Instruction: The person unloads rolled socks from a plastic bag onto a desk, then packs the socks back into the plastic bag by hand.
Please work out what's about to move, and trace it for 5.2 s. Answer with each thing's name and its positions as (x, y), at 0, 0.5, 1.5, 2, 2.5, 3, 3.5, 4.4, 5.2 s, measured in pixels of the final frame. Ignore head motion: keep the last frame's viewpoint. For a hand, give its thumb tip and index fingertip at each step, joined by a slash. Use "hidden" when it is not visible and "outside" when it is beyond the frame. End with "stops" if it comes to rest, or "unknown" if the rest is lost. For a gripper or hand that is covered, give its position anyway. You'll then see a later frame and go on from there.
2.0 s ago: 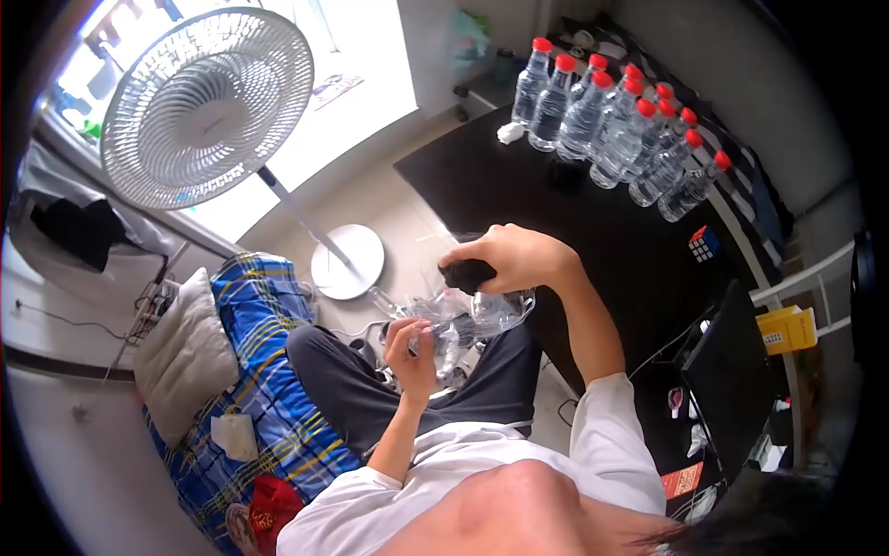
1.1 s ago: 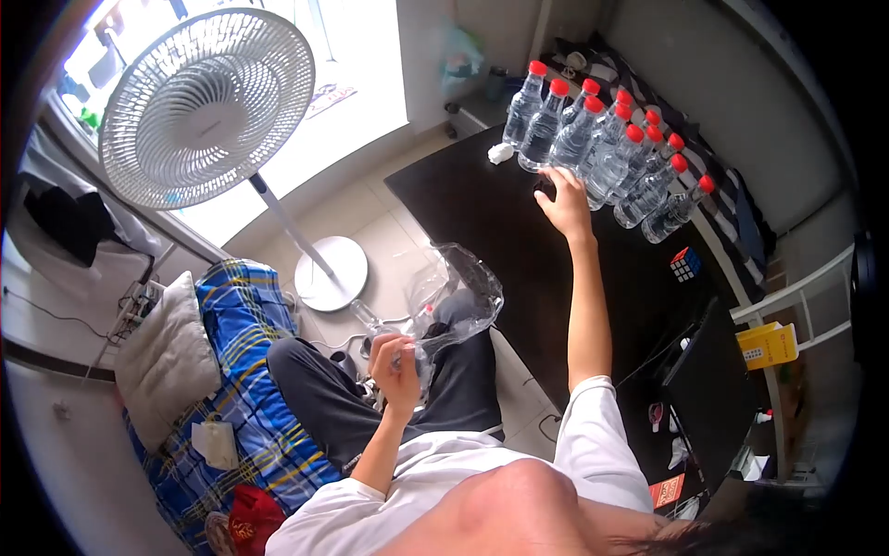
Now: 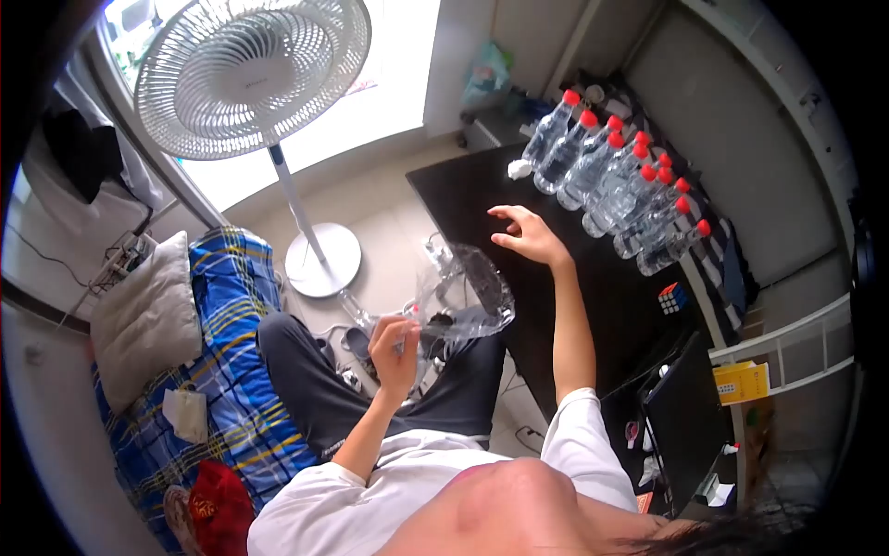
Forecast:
clear plastic bag: (456, 302) (423, 291) (413, 328) (398, 332) (456, 308) (424, 308) (535, 220) (667, 233) (365, 367)
bunch of black socks: hidden hidden hidden hidden (427, 326) (371, 278) (467, 165) (606, 272) (560, 259)
left hand: (414, 326)/(413, 325) (386, 317)/(385, 315) (377, 333)/(375, 329) (355, 326)/(352, 317) (381, 335)/(415, 333) (322, 291)/(341, 270) (465, 154)/(478, 146) (704, 139)/(719, 102) (256, 374)/(270, 354)
right hand: (492, 239)/(490, 211) (505, 181)/(512, 163) (445, 353)/(446, 325) (401, 322)/(402, 318) (430, 362)/(434, 362) (481, 399)/(498, 399) (445, 387)/(448, 380) (450, 384)/(454, 380) (480, 346)/(460, 347)

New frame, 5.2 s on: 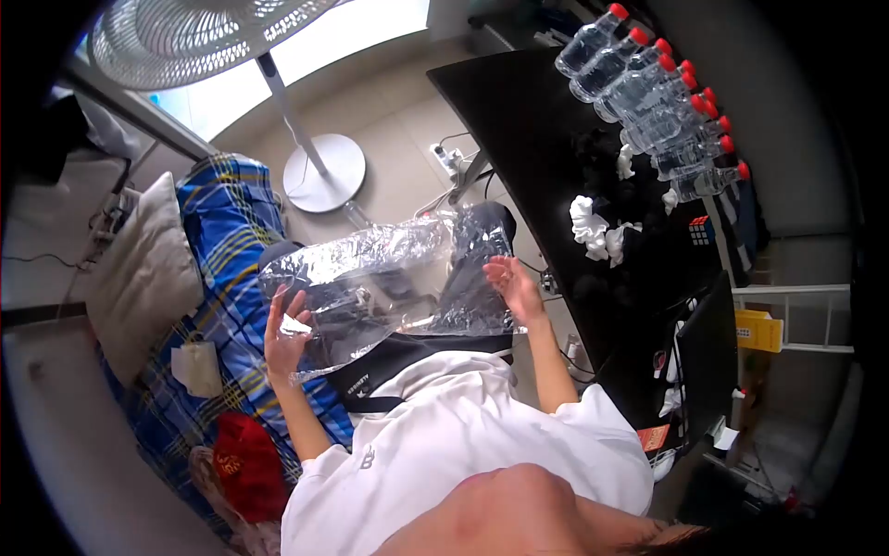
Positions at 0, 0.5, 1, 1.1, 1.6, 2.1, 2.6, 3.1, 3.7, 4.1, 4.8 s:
clear plastic bag: (389, 289) (368, 310) (362, 312) (350, 309) (425, 282) (359, 309) (336, 310) (345, 306) (350, 348) (367, 336) (404, 309)
left hand: (267, 313)/(279, 287) (256, 319)/(235, 305) (561, 410)/(595, 376) (593, 412)/(623, 395) (627, 411)/(648, 409) (464, 305)/(456, 262) (408, 311)/(406, 291) (425, 335)/(422, 314) (485, 388)/(478, 377) (403, 325)/(403, 317) (426, 295)/(425, 285)
right hand: (513, 261)/(491, 261) (493, 293)/(485, 269) (480, 299)/(480, 270) (485, 307)/(486, 282) (487, 317)/(491, 297) (475, 307)/(487, 285) (445, 299)/(466, 253) (427, 335)/(425, 321) (340, 368)/(299, 328) (363, 360)/(345, 334) (585, 308)/(598, 277)

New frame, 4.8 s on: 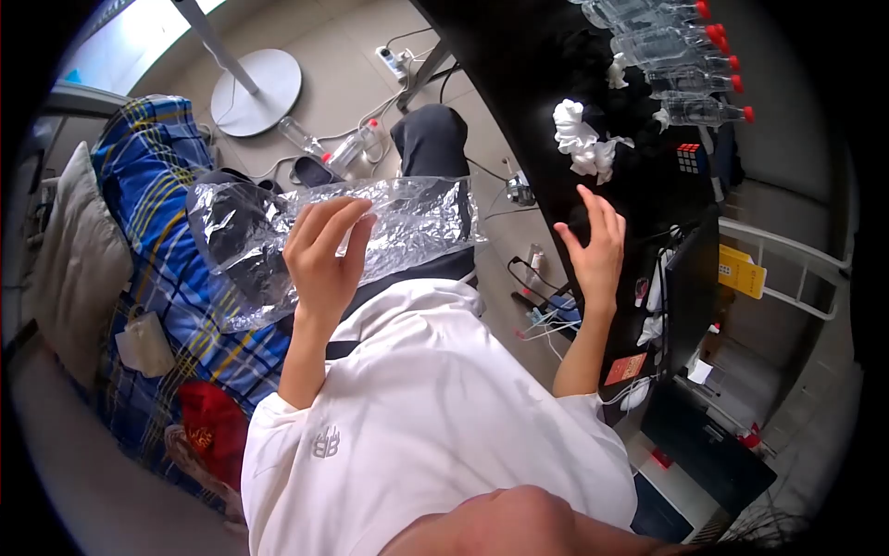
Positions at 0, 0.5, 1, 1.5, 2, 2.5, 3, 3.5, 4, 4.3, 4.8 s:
clear plastic bag: (340, 239) (329, 238) (312, 237) (325, 231) (324, 246) (321, 245) (330, 233) (326, 226) (374, 214) (393, 221) (418, 211)
black rolled sock: (582, 222) (491, 214) hidden hidden hidden hidden hidden hidden hidden hidden hidden
black rolled sock: hidden hidden hidden (607, 229) (472, 207) (376, 214) (363, 199) (365, 196) (403, 194) (416, 200) (419, 193)
white rolled sock: (568, 117) (568, 117) (568, 117) (568, 117) (568, 117) (568, 117) (568, 117) (568, 117) (599, 165) (547, 200) (467, 193)
left hand: (368, 217)/(365, 204) (348, 238)/(348, 230) (323, 250)/(324, 236) (330, 241)/(330, 225) (343, 250)/(341, 237) (339, 248)/(335, 239) (317, 246)/(313, 235) (309, 230)/(307, 221) (338, 213)/(336, 202) (343, 220)/(339, 208) (334, 232)/(330, 211)
right hand: (565, 222)/(582, 187) (469, 222)/(481, 175) (557, 177)/(574, 154) (597, 228)/(617, 207) (469, 225)/(475, 183) (453, 245)/(449, 194) (550, 171)/(567, 140) (573, 147)/(577, 140) (618, 178)/(613, 165) (565, 189)/(551, 181) (541, 226)/(514, 182)

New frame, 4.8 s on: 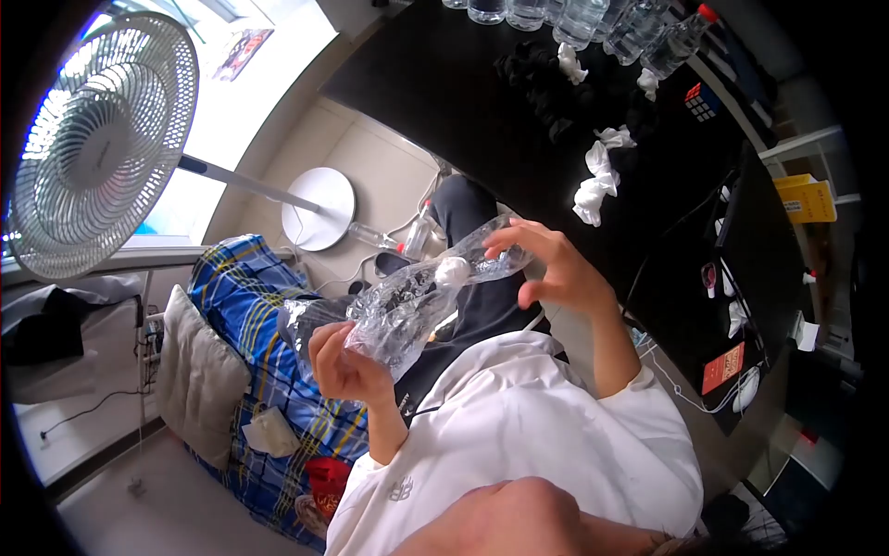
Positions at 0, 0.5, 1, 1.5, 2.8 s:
clear plastic bag: (403, 309) (397, 295) (433, 282) (427, 277) (442, 288)
white rolled sock: (453, 272) (418, 292) hidden hidden hidden
white rolled sock: (590, 202) (590, 202) (589, 198) (585, 172) (533, 270)
left hand: (348, 340)/(343, 326) (330, 326)/(320, 323) (361, 300)/(355, 302) (361, 308)/(354, 308) (394, 315)/(387, 318)
right hand: (515, 281)/(493, 244) (465, 272)/(464, 271) (588, 192)/(603, 148) (569, 185)/(577, 152) (495, 312)/(512, 260)

